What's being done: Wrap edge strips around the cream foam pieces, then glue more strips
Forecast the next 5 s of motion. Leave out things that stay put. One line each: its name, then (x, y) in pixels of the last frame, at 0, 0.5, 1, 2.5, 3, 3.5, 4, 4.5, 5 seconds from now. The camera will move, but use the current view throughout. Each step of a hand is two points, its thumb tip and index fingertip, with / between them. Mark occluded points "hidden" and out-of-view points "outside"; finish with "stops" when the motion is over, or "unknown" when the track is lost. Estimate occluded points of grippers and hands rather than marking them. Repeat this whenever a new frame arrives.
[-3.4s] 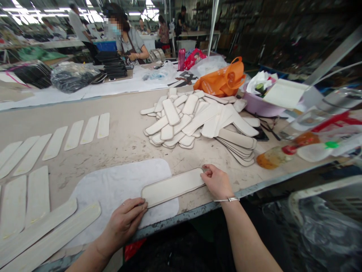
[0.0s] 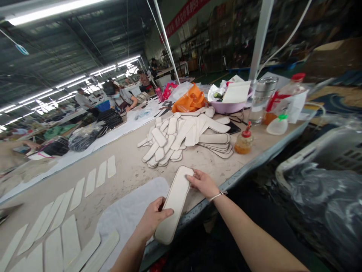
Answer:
cream foam piece with dark edge: (174, 204) (180, 209) (180, 208) (181, 199) (182, 197) (180, 198) (180, 197) (177, 197) (154, 135)
left hand: (172, 210)/(171, 207) (181, 214)/(178, 211) (179, 212)/(179, 209) (175, 213)/(177, 207) (175, 213)/(177, 208) (175, 214)/(178, 211) (173, 214)/(177, 210) (170, 213)/(165, 209) (153, 133)/(149, 134)
right hand: (188, 177)/(187, 171) (188, 177)/(187, 175) (189, 174)/(186, 175) (188, 196)/(187, 194) (189, 196)/(186, 191) (185, 201)/(181, 185) (186, 194)/(189, 176) (192, 184)/(194, 169) (192, 191)/(190, 192)

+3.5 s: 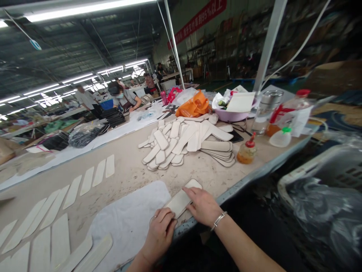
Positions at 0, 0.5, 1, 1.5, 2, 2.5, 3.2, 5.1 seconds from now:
cream foam piece with dark edge: (178, 203) (178, 203) (175, 203) (157, 137) (166, 141) stops
beige dark-edged backing piece: (216, 146) (216, 146) (216, 146) (216, 146) (217, 144) (217, 144) (177, 200) (173, 211)
cream foam strip: (110, 165) (110, 165) (110, 165) (110, 165) (110, 165) (110, 165) (110, 165) (156, 200)
left hand: (174, 221)/(177, 217) (172, 221)/(176, 217) (169, 220)/(164, 215) (158, 135)/(153, 136) (225, 152)/(226, 148) (222, 153)/(224, 153) (133, 191)/(137, 190) (126, 207)/(126, 204)
right hand: (186, 208)/(182, 191) (187, 200)/(190, 182) (194, 190)/(196, 175) (193, 198)/(190, 198) (186, 212)/(185, 209) (191, 206)/(184, 208) (185, 200)/(181, 188) (189, 182)/(186, 184)

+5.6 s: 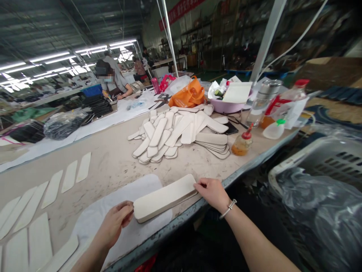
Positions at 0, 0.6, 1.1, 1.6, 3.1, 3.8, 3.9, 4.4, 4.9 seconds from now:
cream foam strip: (165, 196) (169, 198) (172, 198) (173, 198) (171, 200) (172, 199) (172, 199) (173, 198) (168, 201)
right hand: (196, 184)/(198, 191) (196, 188)/(199, 193) (194, 188)/(198, 194) (194, 189)/(199, 195) (194, 189)/(198, 194) (193, 188)/(199, 195) (193, 188)/(199, 195) (193, 187)/(199, 195) (190, 182)/(193, 184)

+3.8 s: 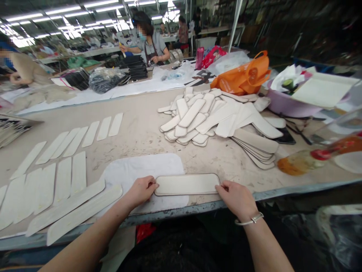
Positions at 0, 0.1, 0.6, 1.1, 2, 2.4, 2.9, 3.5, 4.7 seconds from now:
left hand: (157, 185)/(154, 189) (157, 185)/(154, 189) (157, 185)/(154, 189) (158, 184)/(153, 189) (158, 184)/(153, 189) (156, 187)/(154, 185) (188, 197)/(193, 193) (186, 196)/(195, 191) (185, 201)/(192, 194)
right hand: (218, 185)/(223, 196) (218, 185)/(223, 195) (219, 185)/(223, 195) (221, 180)/(222, 183) (193, 194)/(196, 186) (212, 194)/(210, 187) (211, 194)/(210, 187) (211, 194)/(211, 188) (188, 201)/(195, 180)

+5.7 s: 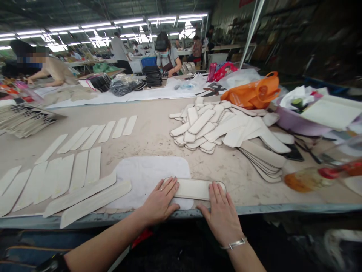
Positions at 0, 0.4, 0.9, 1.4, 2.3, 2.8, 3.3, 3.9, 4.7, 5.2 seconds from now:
cream foam strip: (193, 189) (195, 189) (191, 188) (191, 187) (190, 194) (192, 196) (178, 178) (203, 117) stops
beige dark-edged backing piece: (263, 153) (263, 153) (263, 153) (263, 153) (263, 153) (263, 153) (263, 153) (263, 153) (266, 155) (227, 188)
left hand: (178, 206)/(180, 185) (177, 203)/(180, 185) (177, 202)/(180, 185) (175, 189)/(177, 176) (189, 206)/(190, 206) (189, 214)/(191, 216) (179, 187)/(177, 185) (246, 137)/(242, 131) (276, 169)/(271, 170) (196, 194)/(204, 197)
right hand: (199, 205)/(210, 186) (176, 203)/(183, 181) (202, 198)/(211, 181) (223, 193)/(228, 180) (238, 183)/(233, 189) (242, 183)/(234, 186) (242, 181)/(229, 183) (215, 188)/(209, 185) (212, 195)/(204, 195) unknown

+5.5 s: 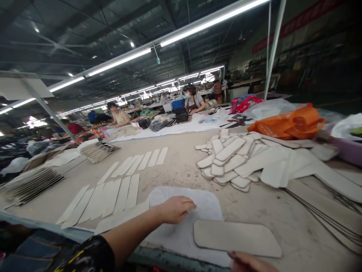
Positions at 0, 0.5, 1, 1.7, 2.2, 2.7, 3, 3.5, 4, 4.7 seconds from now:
beige dark-edged backing piece: (236, 237) (228, 233) (226, 233) (226, 231) (233, 246) (233, 246) (233, 246) (233, 246) (234, 247) (231, 245)
cream foam strip: (162, 156) (162, 156) (163, 155) (179, 180) (211, 231) (227, 232) (228, 233) (231, 233) (231, 235) (228, 234)
left hand: (187, 209)/(196, 207) (159, 167)/(157, 164) (163, 165)/(161, 163) unknown

